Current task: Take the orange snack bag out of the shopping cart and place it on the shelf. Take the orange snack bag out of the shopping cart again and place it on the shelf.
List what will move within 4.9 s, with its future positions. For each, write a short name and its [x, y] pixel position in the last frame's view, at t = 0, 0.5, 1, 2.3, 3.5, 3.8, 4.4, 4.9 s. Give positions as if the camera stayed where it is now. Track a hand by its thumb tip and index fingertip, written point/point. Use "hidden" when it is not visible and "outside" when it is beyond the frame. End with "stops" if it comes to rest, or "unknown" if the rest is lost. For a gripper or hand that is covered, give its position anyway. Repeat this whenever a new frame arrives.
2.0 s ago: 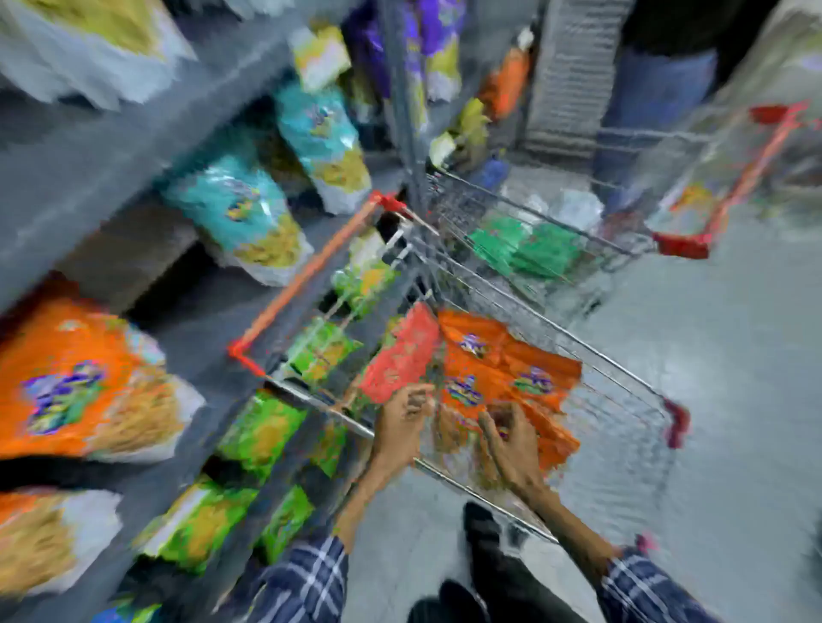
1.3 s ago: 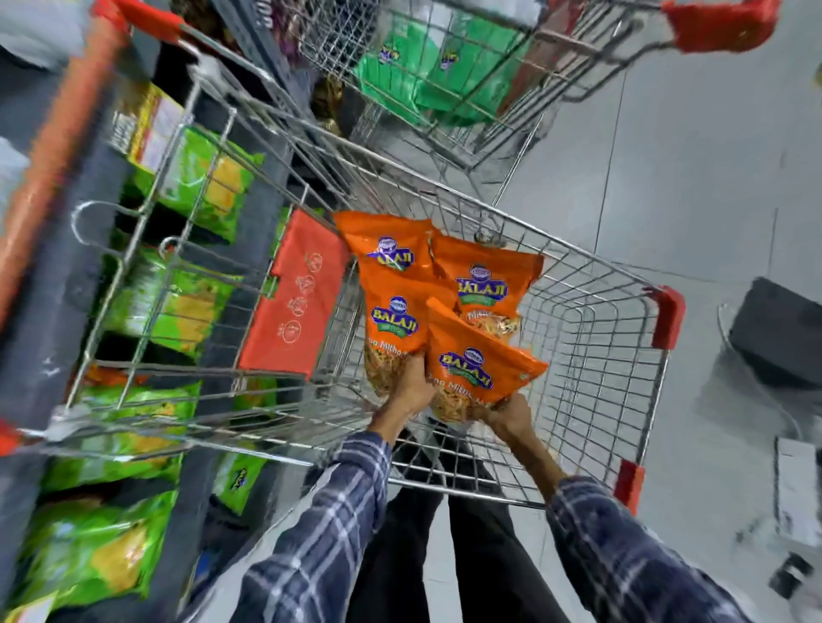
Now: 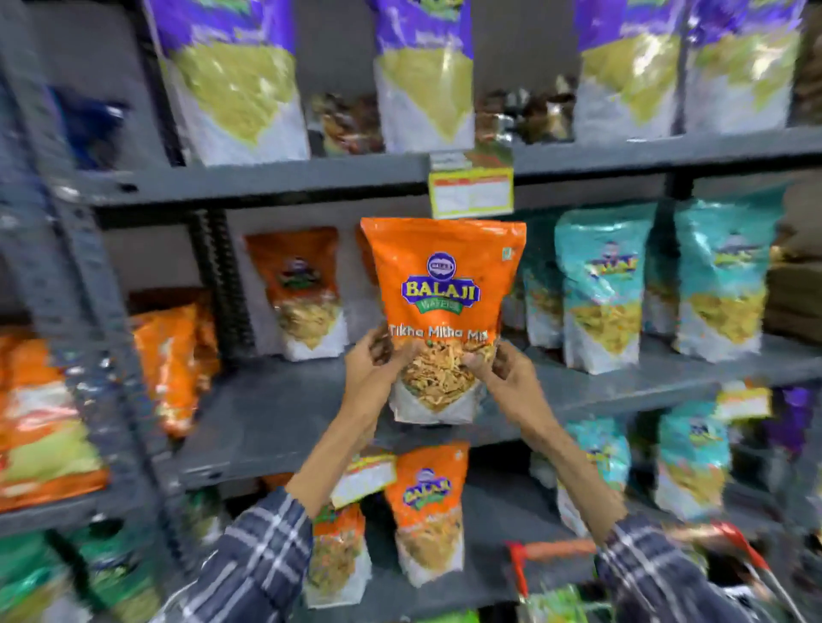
orange Balaji snack bag: [441, 319] [304, 319] [267, 313] hidden [275, 315] stops
orange Balaji snack bag: hidden hidden hidden outside [495, 325] [389, 312] [376, 307] hidden
left hand: [418, 346]/[405, 330] [292, 337]/[294, 336] [253, 330]/[254, 334] outside [508, 376]/[472, 347] [404, 340]/[367, 327] [396, 346]/[344, 330] [592, 590]/[580, 567]
right hand: [462, 356]/[467, 353] [321, 344]/[340, 343] [280, 351]/[312, 339] outside [533, 381]/[533, 359] [418, 338]/[418, 330] [415, 342]/[421, 334] outside/[643, 622]

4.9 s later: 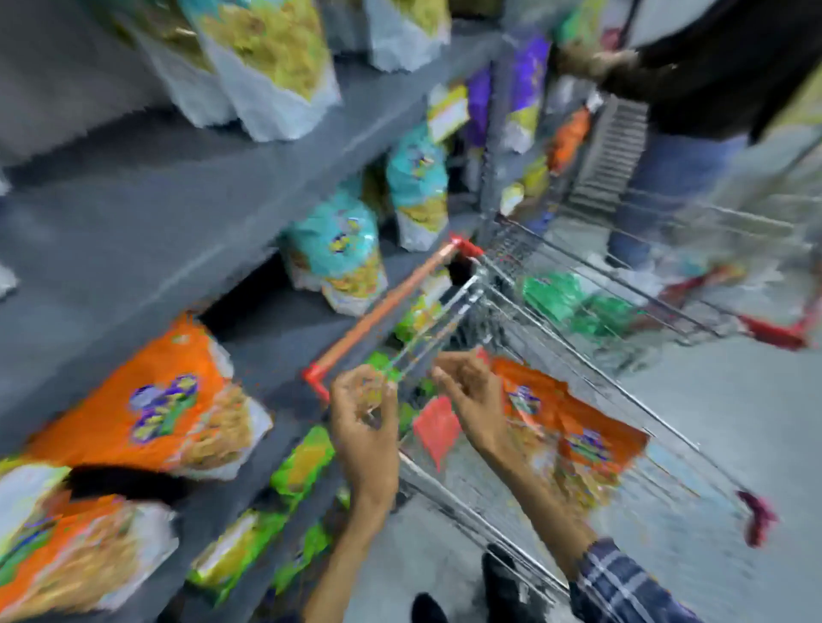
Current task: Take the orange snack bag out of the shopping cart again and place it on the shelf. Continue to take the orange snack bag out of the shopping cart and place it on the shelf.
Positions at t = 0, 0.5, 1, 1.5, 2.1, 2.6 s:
orange Balaji snack bag: [591, 456] [598, 455] [595, 463] [472, 352] [104, 67] outside
left hand: [389, 386]/[372, 375] [556, 482]/[556, 464] [581, 499]/[564, 471] [474, 413]/[438, 376] [122, 203]/[26, 168] [29, 115]/outside
right hand: [435, 377]/[434, 371] [591, 486]/[610, 487] [593, 515]/[610, 486] [491, 419]/[502, 362] [166, 203]/[160, 127] [71, 139]/[74, 91]

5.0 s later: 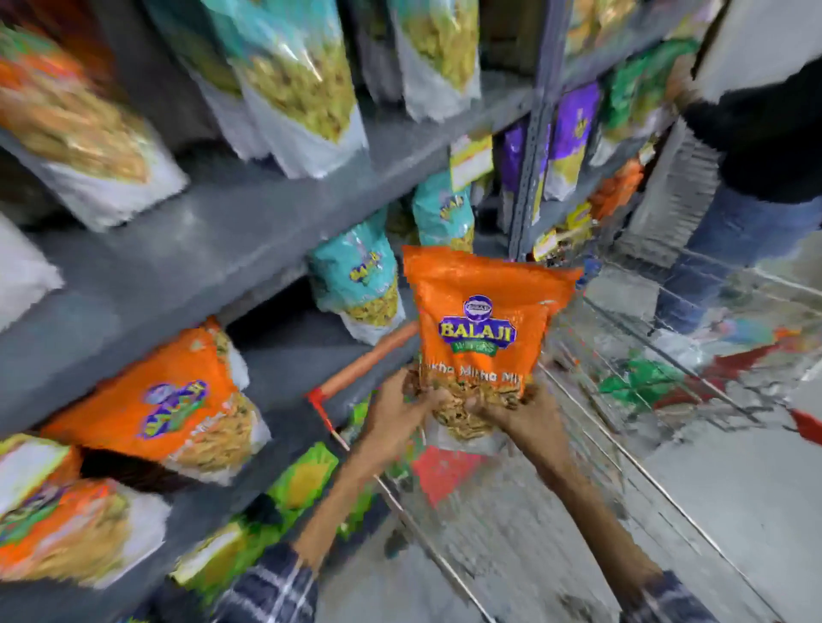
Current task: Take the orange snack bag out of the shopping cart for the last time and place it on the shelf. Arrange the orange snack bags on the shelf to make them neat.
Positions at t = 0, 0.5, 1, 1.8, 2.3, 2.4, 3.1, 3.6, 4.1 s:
orange Balaji snack bag: [477, 347] [256, 66] [194, 60] [218, 60] stops
left hand: [450, 392]/[438, 374] [159, 153]/[146, 136] [115, 109]/[123, 97] outside outside outside outside outside outside
right hand: [467, 404]/[484, 378] [229, 176]/[256, 125] [105, 100]/[218, 84] outside outside outside outside outside outside

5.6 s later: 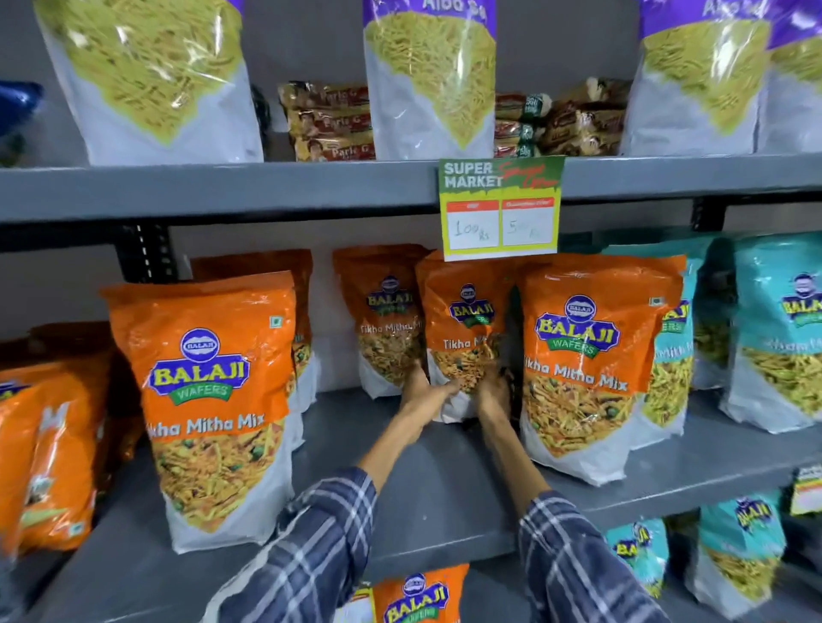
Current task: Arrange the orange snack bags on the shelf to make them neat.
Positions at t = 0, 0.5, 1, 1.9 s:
orange Balaji snack bag: [465, 334] [421, 341] [397, 343] [398, 344]
orange Balaji snack bag: [587, 366] [587, 366] [587, 366] [534, 358]
left hand: [466, 381]/[440, 362] [401, 392]/[388, 374] [377, 390]/[349, 370] [508, 415]/[497, 399]
right hand: [499, 363]/[491, 369] [450, 371]/[453, 379] [429, 401]/[441, 384] [556, 405]/[570, 386]

